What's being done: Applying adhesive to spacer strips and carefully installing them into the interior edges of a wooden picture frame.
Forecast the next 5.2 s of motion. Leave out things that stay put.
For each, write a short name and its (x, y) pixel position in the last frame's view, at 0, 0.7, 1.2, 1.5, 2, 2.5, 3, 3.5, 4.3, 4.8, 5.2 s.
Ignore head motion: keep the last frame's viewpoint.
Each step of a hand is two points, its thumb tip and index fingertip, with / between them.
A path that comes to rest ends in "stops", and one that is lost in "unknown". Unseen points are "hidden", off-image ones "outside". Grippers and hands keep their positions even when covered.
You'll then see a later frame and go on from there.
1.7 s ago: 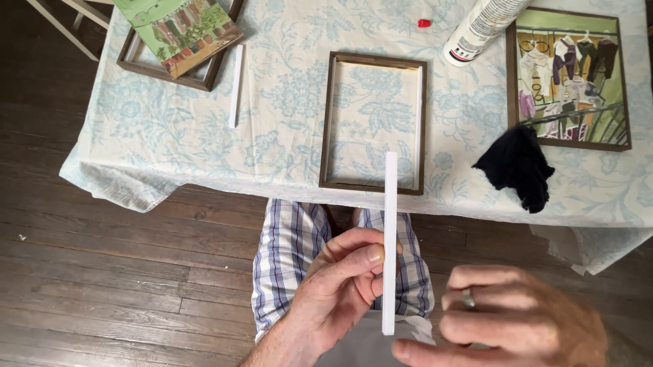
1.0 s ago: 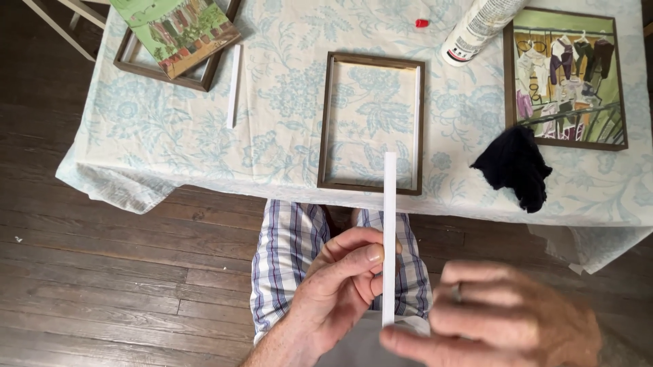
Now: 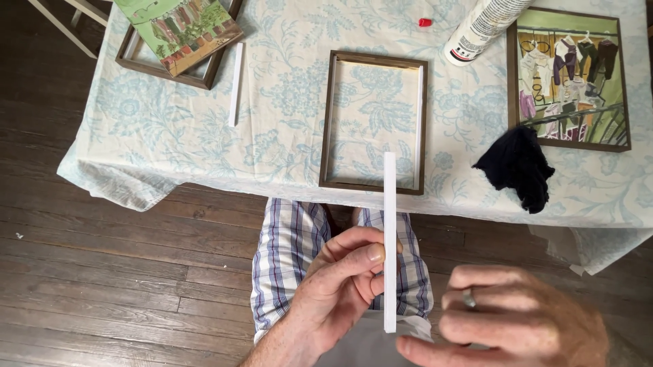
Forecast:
white spacer strip: (390, 243) (395, 248) (399, 251) (400, 251) (400, 253) (400, 254) (404, 255) (405, 261) (407, 265) (407, 263) (406, 273)
left hand: (380, 252)/(387, 239) (385, 258)/(392, 243) (387, 262)/(396, 246) (388, 262)/(397, 247) (388, 264)/(397, 249) (389, 266)/(398, 250) (391, 266)/(401, 251) (393, 274)/(401, 258) (395, 277)/(402, 260) (396, 277)/(405, 262) (394, 285)/(399, 272)
right hand: (406, 345)/(431, 342) (429, 340)/(398, 315) (450, 310)/(415, 300) (450, 294)/(414, 298) (422, 351)/(447, 355) (428, 329)/(403, 328) (460, 266)/(417, 270) (466, 244)/(432, 244) (469, 251)/(431, 254) (474, 239)/(441, 244) (495, 276)/(442, 200)

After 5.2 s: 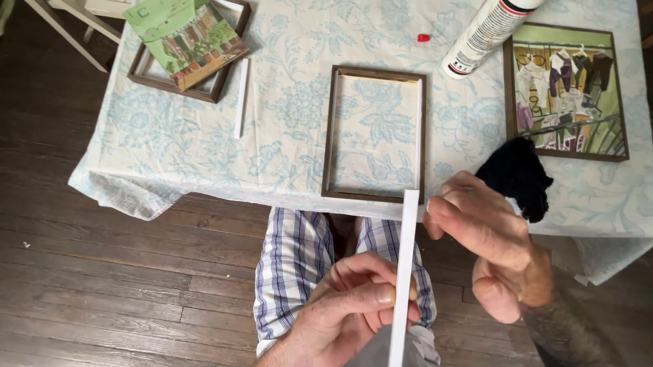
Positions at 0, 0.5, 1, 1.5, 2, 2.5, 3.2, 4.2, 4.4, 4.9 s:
white spacer strip: (403, 281) (399, 281) (397, 276) (402, 280) (395, 272) (381, 254) (376, 250) (375, 215) (372, 187) (377, 170)
left hand: (392, 293)/(396, 280) (387, 296)/(394, 278) (386, 292)/(394, 274) (391, 295)/(397, 274) (384, 284)/(392, 263) (375, 263)/(383, 247) (370, 261)/(376, 244) (361, 234)/(366, 220) (363, 196)/(372, 189) (375, 172)/(381, 171)
right hand: (486, 284)/(435, 211) (446, 287)/(414, 224) (538, 242)/(443, 198) (481, 282)/(418, 214) (559, 284)/(459, 229) (519, 316)/(416, 279) (472, 350)/(397, 295) (500, 265)/(513, 218) (468, 204)/(506, 159) (421, 174)/(413, 136)

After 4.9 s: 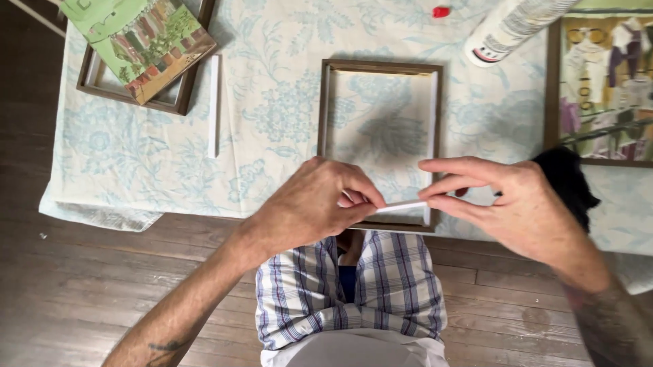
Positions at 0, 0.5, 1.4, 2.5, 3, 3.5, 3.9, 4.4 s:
left hand: (375, 211)/(382, 209) (373, 204)/(378, 205) (366, 207)/(373, 209) (375, 221)/(377, 224) (378, 222)/(376, 226) (369, 225)/(375, 222) stops
right hand: (432, 216)/(423, 169) (427, 202)/(411, 165) (419, 207)/(402, 172) (425, 216)/(396, 188) (421, 221)/(393, 189) (429, 249)/(404, 199) (424, 244)/(408, 202) (426, 244)/(412, 207)

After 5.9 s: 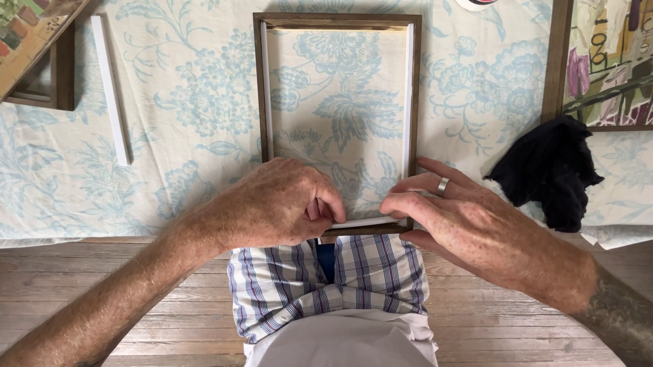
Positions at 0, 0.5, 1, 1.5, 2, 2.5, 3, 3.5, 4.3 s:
white spacer strip: (339, 224) (339, 227) (344, 226) (343, 226) (342, 226) (341, 226) (336, 227) (317, 229) hidden
left hand: (335, 228)/(340, 233) (338, 229)/(342, 236) (354, 235)/(374, 226) (388, 231)/(403, 219) (393, 232)/(395, 222) (278, 230)/(305, 199) (289, 221)/(290, 227) (291, 223)/(291, 232) (281, 226)/(295, 218)
right hand: (405, 241)/(388, 212) (396, 241)/(389, 222) (406, 240)/(388, 206) (408, 238)/(399, 189) (410, 237)/(396, 196) (381, 248)/(361, 201) (363, 250)/(339, 203) (338, 245)/(322, 211) (320, 240)/(304, 211)

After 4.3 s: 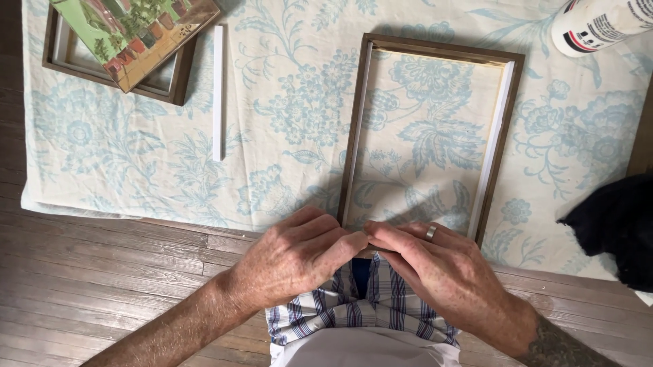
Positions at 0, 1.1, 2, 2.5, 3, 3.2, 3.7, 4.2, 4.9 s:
white spacer strip: hidden (394, 243) (417, 248) (417, 248) (421, 243) (416, 222) (414, 211) (411, 200) (401, 200)
empty wooden picture frame: (425, 151) (425, 151) (425, 151) (434, 151) (464, 117) (461, 105) (488, 235) (489, 184) (505, 195)
left hand: (348, 237)/(366, 232) (354, 236)/(362, 231) (385, 250)/(389, 239) (390, 254)/(395, 242) (375, 152)/(365, 112) (367, 184)/(341, 139) (373, 225)/(366, 186) (387, 192)/(378, 177) (389, 190)/(372, 181)
right hand: (382, 256)/(374, 226) (367, 254)/(362, 198) (452, 266)/(466, 220) (448, 261)/(461, 215) (450, 236)/(446, 211) (442, 222)/(437, 190) (413, 195)/(426, 145) (415, 196)/(428, 152) (404, 223)/(409, 194)

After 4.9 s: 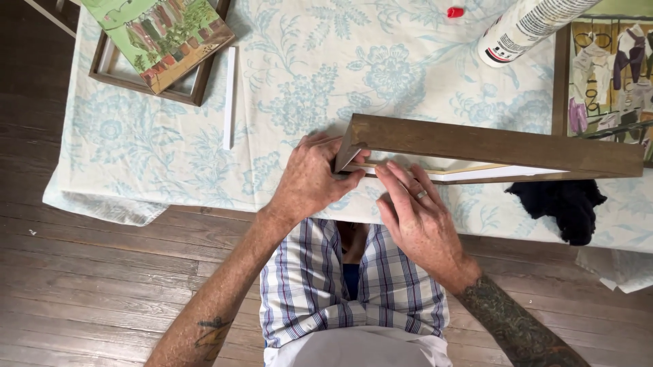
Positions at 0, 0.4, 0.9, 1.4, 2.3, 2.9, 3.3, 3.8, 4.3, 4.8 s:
white spacer strip: (373, 171) (418, 178) (413, 178) (361, 173) (351, 174) (407, 183) (407, 183) (404, 184) (400, 187) (411, 185)
empty wooden picture frame: (449, 161) (447, 163) (443, 157) (440, 155) (442, 152) (430, 161) (430, 161) (450, 164) (453, 162) (460, 168)
black cloth: (559, 204) (559, 204) (559, 204) (559, 204) (559, 204) (559, 204) (557, 178) (441, 192) (442, 184) (401, 203)
left hand: (366, 172)/(351, 165) (351, 173)/(346, 157) (337, 182)/(340, 147) (338, 180)/(343, 141) (332, 180)/(337, 149) (321, 211)/(296, 160) (336, 220)/(294, 165) (352, 199)/(348, 174) (357, 199)/(353, 179) (353, 202)/(357, 169)
right hand: (379, 197)/(379, 168) (367, 188)/(364, 164) (358, 197)/(350, 159) (359, 204)/(358, 178) (363, 219)/(374, 207) (479, 318)/(478, 267) (531, 188)/(622, 161) (454, 197)/(446, 194) (445, 198)/(437, 183) (390, 217)/(378, 190)

